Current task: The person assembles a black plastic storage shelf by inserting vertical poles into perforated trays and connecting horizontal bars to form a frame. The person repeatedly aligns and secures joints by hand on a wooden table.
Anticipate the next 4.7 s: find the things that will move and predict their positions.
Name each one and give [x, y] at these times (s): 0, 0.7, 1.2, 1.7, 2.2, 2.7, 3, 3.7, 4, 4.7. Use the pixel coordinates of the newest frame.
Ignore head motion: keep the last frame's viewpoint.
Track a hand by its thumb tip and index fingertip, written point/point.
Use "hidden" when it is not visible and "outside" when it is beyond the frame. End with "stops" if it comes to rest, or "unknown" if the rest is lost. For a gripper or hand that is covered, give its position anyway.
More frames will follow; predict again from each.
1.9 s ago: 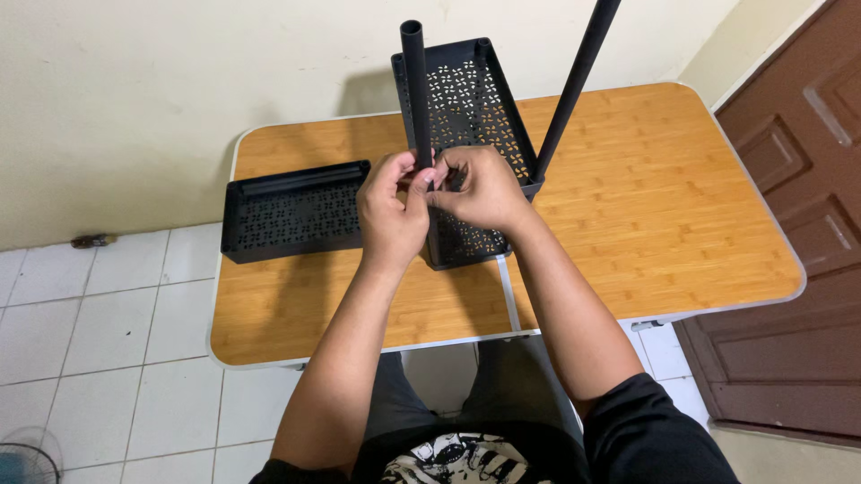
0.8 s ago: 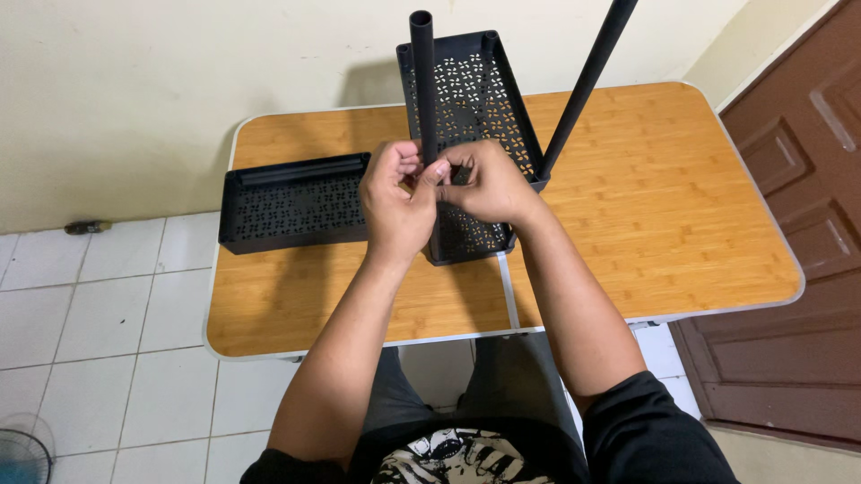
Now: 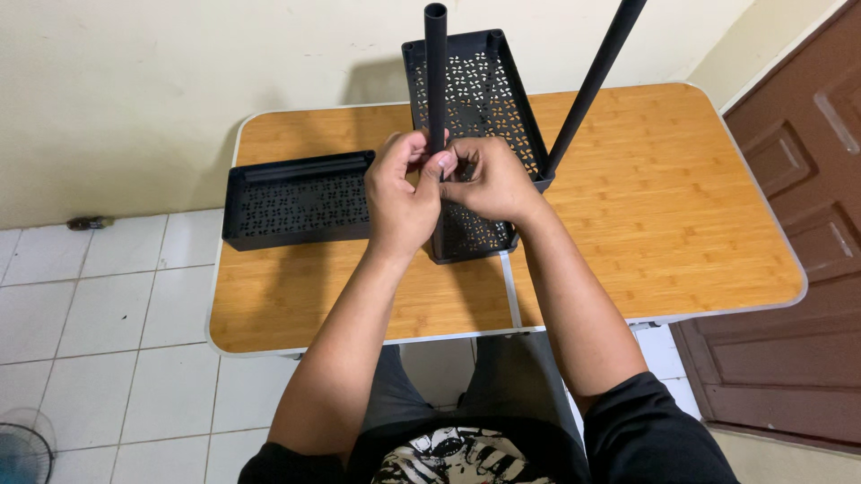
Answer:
right hand: [436, 187]/[445, 177] [440, 191]/[451, 173] [441, 190]/[449, 178] [442, 195]/[432, 163] [443, 196]/[441, 175] [438, 190]/[428, 161] [439, 197]/[441, 177] [439, 195]/[428, 159] [443, 198]/[430, 166] [443, 197]/[429, 167]

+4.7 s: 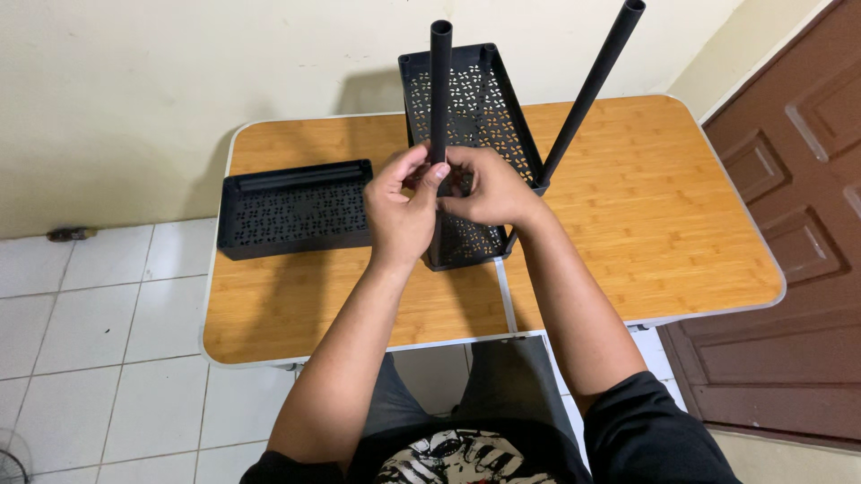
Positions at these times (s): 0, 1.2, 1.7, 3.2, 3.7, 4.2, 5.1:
black plastic pole: [440, 102] [439, 103] [438, 103] [434, 104] [435, 102] [367, 139] [295, 167]
black perforated two-tier shelf: [470, 140] [471, 140] [471, 140] [470, 141] [471, 143] [466, 160] [466, 160]
left hand: [444, 166]/[435, 145] [448, 165]/[435, 148] [451, 163]/[434, 153] [445, 157]/[427, 142] [442, 151]/[434, 126] [364, 124]/[358, 113] [181, 190]/[183, 175]
right hand: [439, 203]/[425, 174] [435, 198]/[432, 180] [438, 202]/[435, 185] [433, 205]/[432, 178] [437, 200]/[442, 193] [442, 165]/[435, 153] [384, 153]/[382, 135]

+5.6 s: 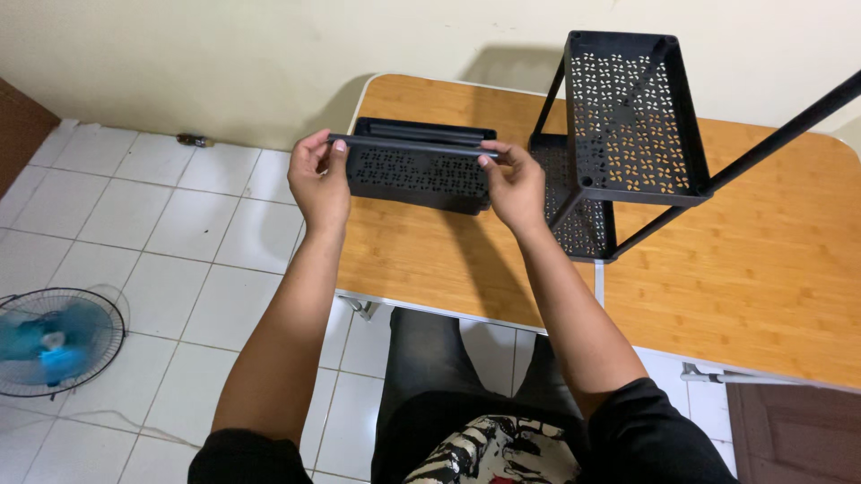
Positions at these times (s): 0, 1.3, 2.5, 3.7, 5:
black plastic pole: [794, 129] [794, 129] [765, 90] [749, 61] [746, 67]
black perforated two-tier shelf: [619, 144] [619, 144] [609, 123] [624, 114] [618, 109]
left hand: [341, 142]/[329, 132] [369, 187]/[343, 156] [597, 146]/[620, 122] [615, 126]/[625, 108] [703, 151]/[723, 137]
right hand: [483, 161]/[485, 148] [459, 182]/[466, 166] [708, 135]/[686, 146] [708, 149]/[672, 152] [680, 153]/[687, 146]

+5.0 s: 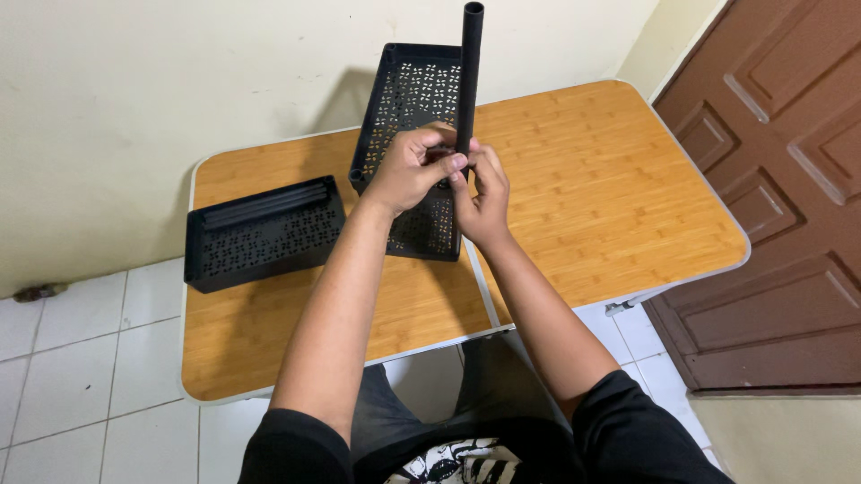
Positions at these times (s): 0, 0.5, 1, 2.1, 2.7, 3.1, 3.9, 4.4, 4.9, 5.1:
right hand: [452, 167]/[456, 160] [449, 175]/[457, 167] [452, 176]/[458, 170] [454, 177]/[458, 169] [458, 176]/[462, 170] [459, 176]/[458, 167] [455, 177]/[455, 169] [451, 179]/[457, 171] stops

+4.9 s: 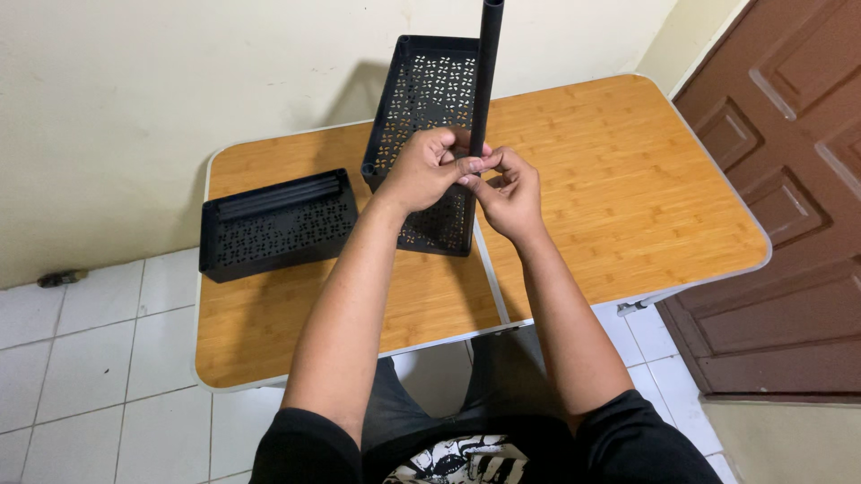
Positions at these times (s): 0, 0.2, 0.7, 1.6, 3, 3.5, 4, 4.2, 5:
right hand: [465, 177]/[479, 171] [465, 177]/[473, 173] [470, 175]/[478, 170] [478, 175]/[477, 157] [466, 171]/[475, 164] [472, 175]/[473, 154] [463, 171]/[467, 151] [464, 169]/[476, 158] [470, 171]/[482, 164]

